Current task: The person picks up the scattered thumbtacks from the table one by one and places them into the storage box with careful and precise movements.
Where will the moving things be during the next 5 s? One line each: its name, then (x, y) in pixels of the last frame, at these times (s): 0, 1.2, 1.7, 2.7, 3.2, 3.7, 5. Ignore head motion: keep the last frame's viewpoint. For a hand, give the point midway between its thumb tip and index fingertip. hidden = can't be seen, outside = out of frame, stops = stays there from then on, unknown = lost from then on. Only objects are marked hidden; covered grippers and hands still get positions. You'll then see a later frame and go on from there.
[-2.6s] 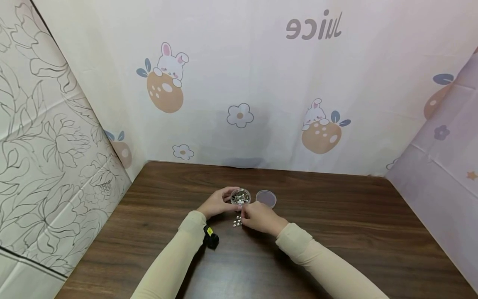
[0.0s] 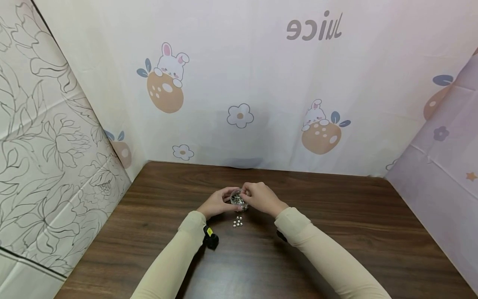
silver thumbtack: (240, 218) (240, 218) (241, 218) (243, 217) (244, 214) (246, 208) (244, 192)
right hand: (248, 197) (248, 214) (248, 220) (251, 217) (252, 217) (252, 210) (251, 193)

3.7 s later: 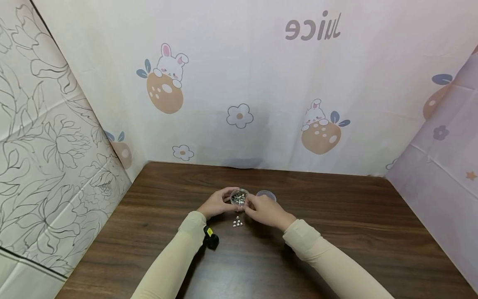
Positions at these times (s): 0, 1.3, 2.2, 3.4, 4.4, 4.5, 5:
silver thumbtack: (246, 208) (244, 192) hidden hidden hidden hidden hidden
right hand: (252, 210) (251, 193) (250, 202) (248, 224) stops

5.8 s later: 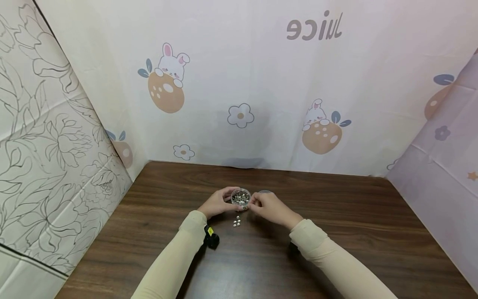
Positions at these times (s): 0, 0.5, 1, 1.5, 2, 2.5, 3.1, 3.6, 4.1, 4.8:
silver thumbtack: (249, 206) (248, 195) (247, 191) hidden hidden hidden hidden hidden hidden hidden
silver thumbtack: (239, 221) (239, 221) (239, 221) (239, 221) (239, 221) (239, 221) (239, 221) (240, 220) (241, 217) (245, 202)
right hand: (255, 208) (255, 198) (253, 195) (252, 202) (249, 213) (247, 221) (246, 221) (249, 221) (250, 216) (252, 203)

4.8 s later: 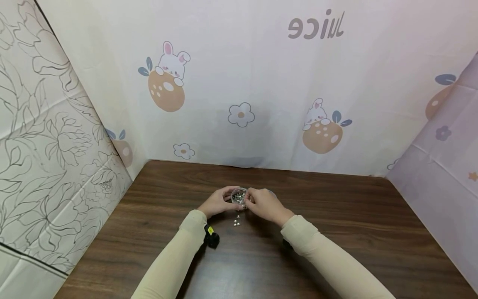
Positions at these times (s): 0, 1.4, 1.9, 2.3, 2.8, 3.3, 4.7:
silver thumbtack: (238, 217) (238, 217) (238, 217) (238, 217) (239, 217) (242, 217) (243, 193)
right hand: (253, 202) (247, 206) (245, 217) (245, 219) (247, 220) (248, 221) (250, 195)

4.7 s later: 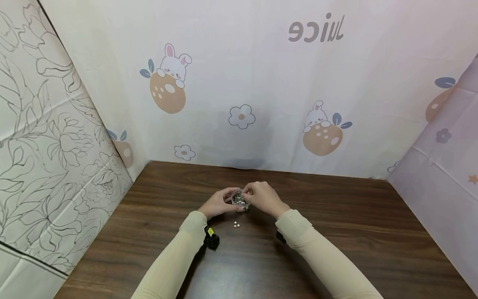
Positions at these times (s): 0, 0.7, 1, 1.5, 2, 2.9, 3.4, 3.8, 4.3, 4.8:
silver thumbtack: (238, 225) (238, 225) (238, 225) (238, 225) (238, 225) (239, 224) (240, 222) (244, 216) (247, 200) (247, 195)
right hand: (250, 197) (246, 196) (246, 204) (246, 221) (245, 228) (246, 225) (248, 224) (252, 217) (255, 203) (253, 197)

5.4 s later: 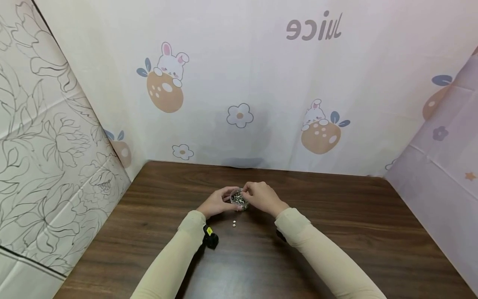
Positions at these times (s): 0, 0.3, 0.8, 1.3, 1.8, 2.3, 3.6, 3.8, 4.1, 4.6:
silver thumbtack: (235, 222) (235, 222) (235, 222) (234, 221) (234, 221) (236, 221) (246, 198) (246, 195) (245, 193) hidden
right hand: (249, 195) (247, 204) (243, 220) (242, 224) (242, 224) (242, 223) (252, 199) (252, 197) (252, 195) (250, 200)

